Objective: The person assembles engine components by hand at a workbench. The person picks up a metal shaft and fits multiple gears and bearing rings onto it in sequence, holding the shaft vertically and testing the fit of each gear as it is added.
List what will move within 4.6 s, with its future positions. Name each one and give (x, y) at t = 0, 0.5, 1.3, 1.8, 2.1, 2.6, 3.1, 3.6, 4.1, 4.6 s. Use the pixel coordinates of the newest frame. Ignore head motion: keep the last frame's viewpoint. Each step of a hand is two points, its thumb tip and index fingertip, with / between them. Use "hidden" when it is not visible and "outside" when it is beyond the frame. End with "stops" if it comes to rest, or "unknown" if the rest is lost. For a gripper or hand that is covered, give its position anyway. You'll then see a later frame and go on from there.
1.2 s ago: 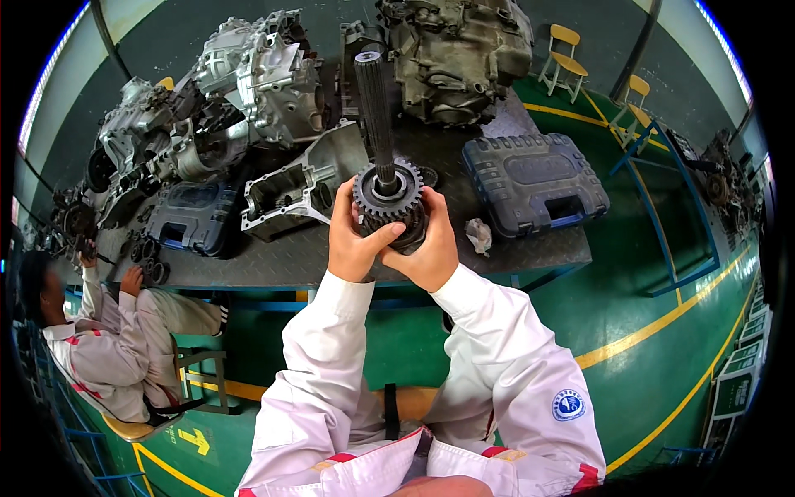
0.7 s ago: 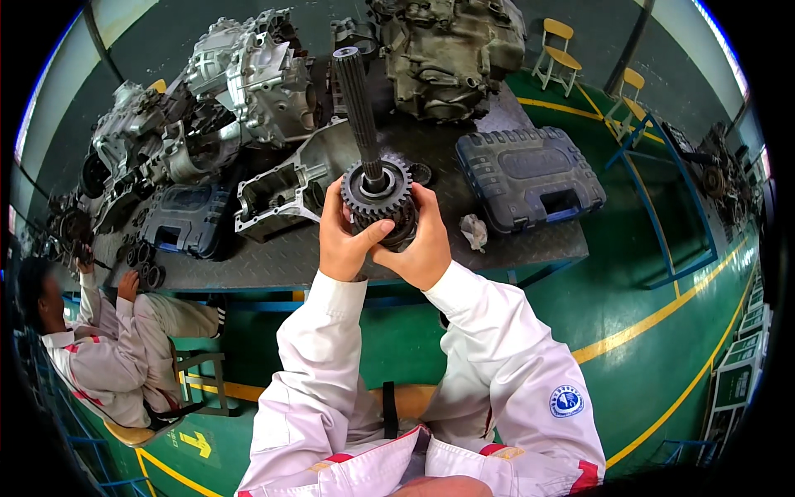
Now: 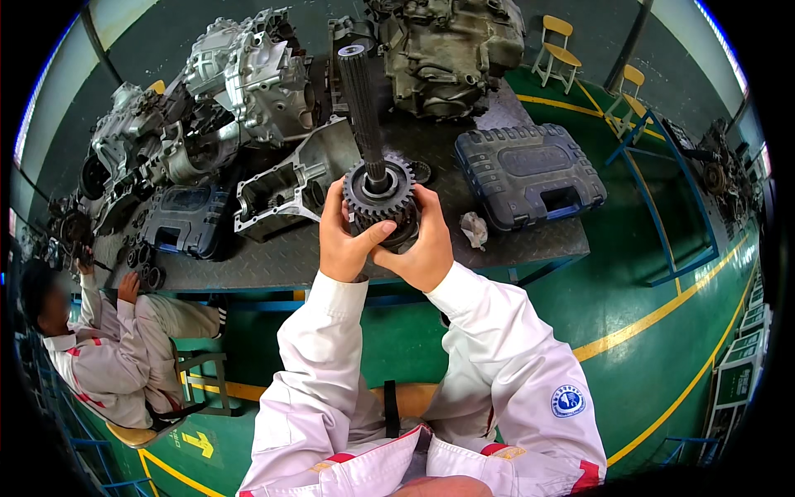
splined metal shaft with stacked gears: (378, 180) (368, 178) (386, 170) (419, 168) (423, 171) (392, 178) stops
left hand: (395, 224)/(362, 174) (386, 221)/(354, 172) (350, 197)/(363, 176) (362, 197)/(375, 174) (386, 210)/(383, 174) (388, 224)/(367, 176) (383, 221)/(366, 178) (381, 223)/(367, 178) (386, 229)/(370, 182) (383, 222)/(370, 177)
right hand: (375, 248)/(409, 184) (369, 246)/(404, 183) (376, 238)/(416, 175) (389, 236)/(426, 179) (391, 234)/(421, 182) (379, 241)/(403, 187) (373, 241)/(417, 174) (374, 245)/(417, 174) (374, 245)/(418, 176) (380, 251)/(414, 183)

